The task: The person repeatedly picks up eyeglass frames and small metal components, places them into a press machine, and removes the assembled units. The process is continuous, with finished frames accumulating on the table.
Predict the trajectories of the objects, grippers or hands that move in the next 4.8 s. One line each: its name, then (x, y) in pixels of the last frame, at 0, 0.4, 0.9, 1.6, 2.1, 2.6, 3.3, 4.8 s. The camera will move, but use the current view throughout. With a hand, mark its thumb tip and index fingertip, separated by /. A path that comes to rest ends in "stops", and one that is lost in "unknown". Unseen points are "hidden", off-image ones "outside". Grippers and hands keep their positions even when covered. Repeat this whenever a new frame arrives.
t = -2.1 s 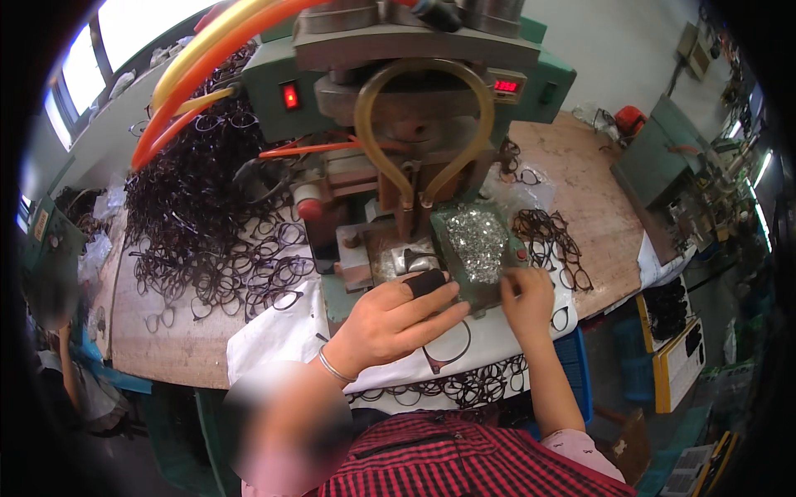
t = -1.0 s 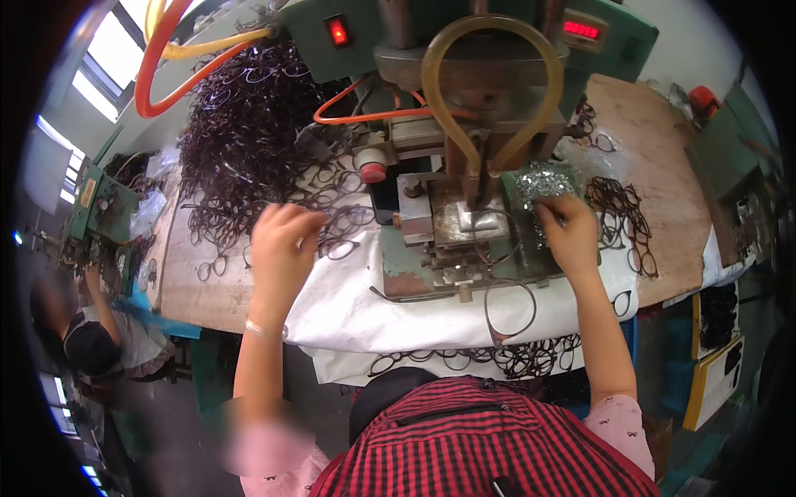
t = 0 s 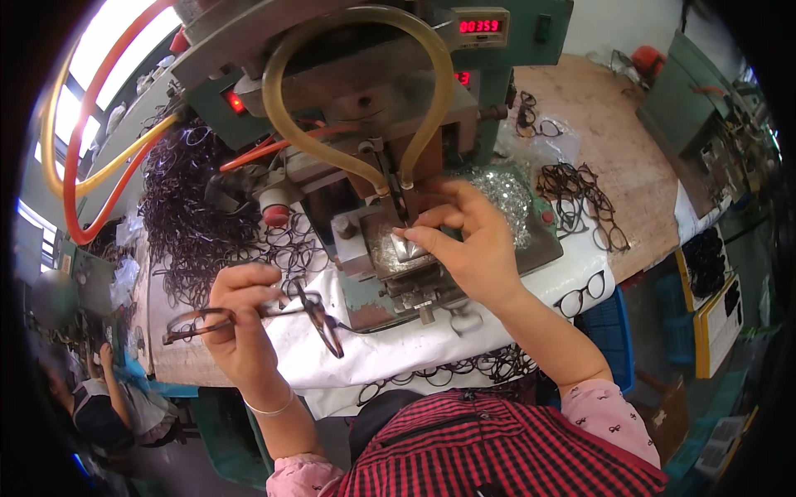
dark eyeglass frame: (255, 316) (283, 230) (418, 358) (445, 343) (445, 296) (442, 299) (442, 299) hidden
dark eyeglass frame: hidden hidden hidden hidden hidden (298, 279) (267, 244) hidden
left hand: (240, 296)/(263, 280) (240, 209)/(273, 192) (385, 300)/(424, 310) (430, 274)/(464, 297) (445, 330)/(444, 325) (285, 279)/(287, 275) (258, 261)/(255, 251) (365, 324)/(365, 328)
right hand: (410, 233)/(424, 190) (406, 232)/(422, 183) (464, 240)/(473, 207) (471, 195)/(472, 188) (510, 227)/(511, 220) (440, 220)/(437, 195) (418, 241)/(421, 190) (522, 390)/(533, 374)

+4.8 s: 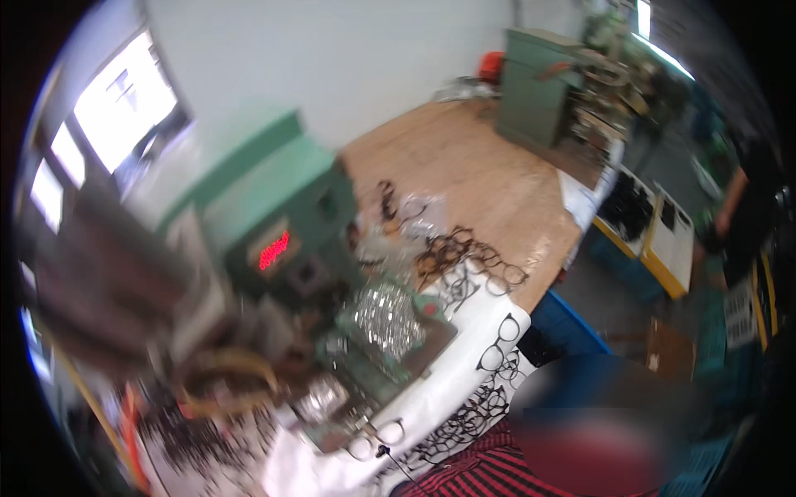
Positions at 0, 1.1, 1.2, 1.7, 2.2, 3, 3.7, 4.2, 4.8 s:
dark eyeglass frame: hidden hidden hidden hidden outside (371, 415) (375, 409) stops
left hand: (344, 433)/(347, 435) outside (395, 495)/(396, 496) (378, 482)/(382, 484) outside (365, 430)/(381, 409) outside (234, 439)/(232, 438) (223, 437)/(220, 421)
right hand: (506, 421)/(511, 403) (511, 425)/(513, 413) (512, 426)/(514, 414) (517, 417)/(519, 408) (475, 375)/(473, 364) (397, 308)/(396, 304) (392, 321)/(387, 315) (390, 363)/(382, 355) (315, 393)/(305, 348)

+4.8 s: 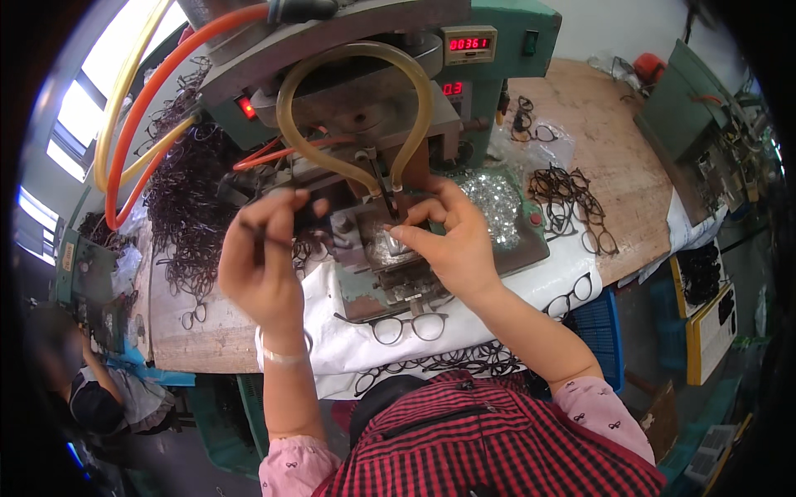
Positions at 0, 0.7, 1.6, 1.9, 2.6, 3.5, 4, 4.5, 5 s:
dark eyeglass frame: (429, 288) (429, 288) (464, 280) (444, 328) hidden hidden hidden hidden hidden
dark eyeglass frame: (276, 227) (271, 320) (447, 332) (412, 312) (257, 207) (253, 264) (266, 212) (413, 296) (430, 287)
left hand: (268, 223)/(275, 204) (262, 309)/(274, 309) (453, 312)/(455, 279) (427, 388)/(445, 348) (252, 219)/(251, 211) (243, 266)/(235, 254) (259, 214)/(258, 214) (409, 305)/(404, 303) (432, 297)/(428, 297)
right hand: (397, 233)/(410, 183) (591, 180)/(587, 172) (495, 197)/(493, 193) (508, 205)/(506, 199) (401, 232)/(422, 188) (409, 226)/(410, 218) (402, 230)/(424, 180) (485, 223)/(487, 208) (467, 195)/(470, 189)

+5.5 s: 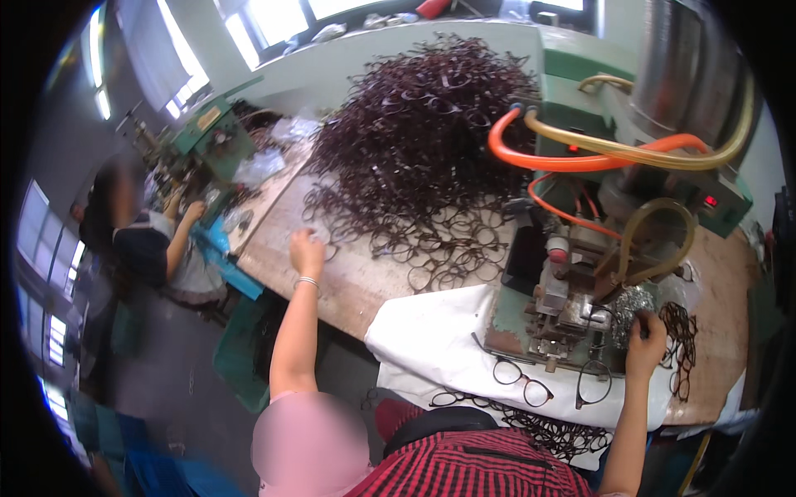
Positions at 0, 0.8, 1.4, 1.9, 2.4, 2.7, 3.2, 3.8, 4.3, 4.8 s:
dark eyeglass frame: (321, 245) (469, 283) (607, 331) (598, 361) (591, 359) stops
dark eyeglass frame: hidden hidden hidden hidden hidden hidden (379, 209) (409, 225) (582, 353) (577, 359)
left hand: (316, 239)/(312, 238) (440, 254)/(441, 255) (555, 355)/(558, 355) (573, 368)/(584, 361) (388, 261)/(400, 258) (385, 253)/(396, 248) (390, 220)/(389, 221) (398, 212)/(406, 204) (576, 359)/(586, 362) (500, 380)/(500, 365)
right hand: (638, 322)/(640, 315) (599, 303)/(615, 279) (630, 325)/(638, 314) (625, 323)/(632, 319) (632, 314)/(634, 305) (639, 342)/(640, 335) (600, 300)/(622, 270) (619, 336)/(631, 316) (639, 316)/(642, 316) (637, 321)/(640, 315)

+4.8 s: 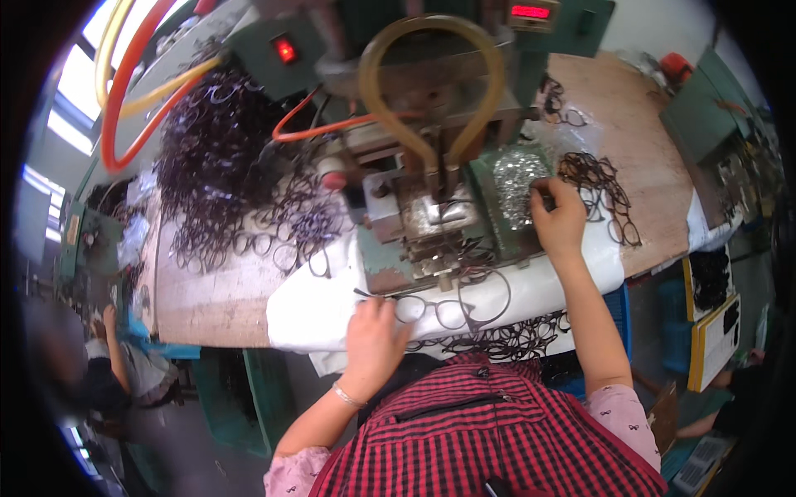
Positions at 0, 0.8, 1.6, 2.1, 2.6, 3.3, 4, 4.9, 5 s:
eyeglasses with temple arms: (429, 311) (406, 293) stops
dark eyeglass frame: (473, 267) (473, 267) (482, 300) hidden hidden hidden hidden hidden hidden
dark eyeglass frame: hidden (280, 226) (264, 189) (252, 206) (422, 270) (478, 264) (507, 311) stops
dark eyeglass frame: hidden hidden hidden hidden hidden hidden (311, 182) (295, 170) (298, 174)
left hand: (413, 322)/(402, 308) (273, 220)/(274, 210) (246, 205)/(250, 195) (230, 217)/(237, 208) (386, 284)/(397, 288) (467, 274)/(473, 274) (312, 221)/(321, 216) (324, 190)/(311, 176) (329, 196)/(319, 187)
right hand: (537, 194)/(538, 188) (473, 195)/(476, 167) (503, 272)/(494, 257) (470, 311)/(465, 292) (551, 234)/(558, 223) (511, 202)/(511, 191) (521, 197)/(522, 188) (446, 202)/(463, 154) (450, 209)/(464, 161)

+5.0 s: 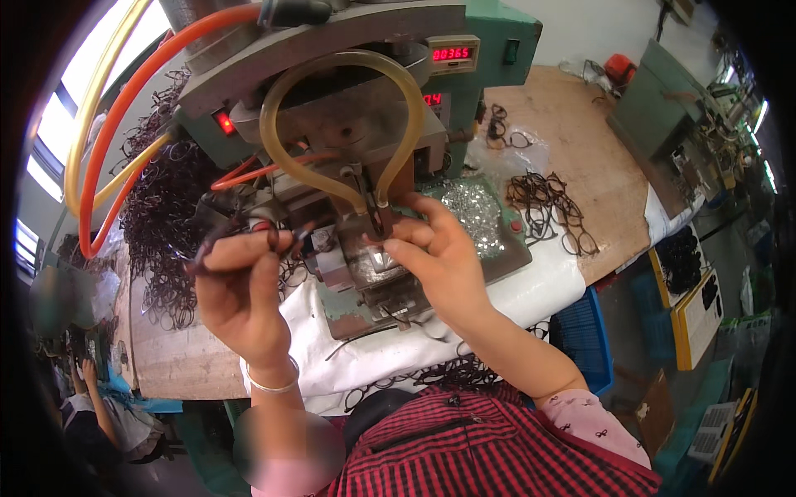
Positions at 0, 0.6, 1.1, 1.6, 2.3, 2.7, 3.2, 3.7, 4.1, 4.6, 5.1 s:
dark eyeglass frame: (249, 242) (421, 304) (449, 340) (449, 340) (449, 340) (449, 340) (449, 340) (449, 340) (449, 340) hidden hidden
dark eyeglass frame: hidden hidden hidden (234, 279) (233, 232) (422, 299) (416, 311) stops
dark eyeglass frame: hidden hidden hidden hidden hidden hidden hidden hidden (242, 296) (230, 230) (426, 298)
left hand: (279, 262)/(268, 255) (415, 314)/(423, 317) (231, 312)/(230, 303) (231, 280)/(234, 275) (247, 251)/(245, 246) (412, 317)/(412, 320) (379, 341)/(383, 329) (256, 288)/(248, 293) (237, 279)/(239, 284) (250, 250)/(239, 239) (413, 312)/(418, 314)
right hand: (395, 257)/(405, 208) (481, 232)/(486, 230) (492, 239)/(491, 231) (488, 263)/(487, 254) (394, 255)/(400, 212) (475, 231)/(478, 223) (478, 235)/(482, 223) (485, 234)/(487, 227) (444, 245)/(441, 227) (391, 249)/(400, 207) (482, 234)/(486, 230)

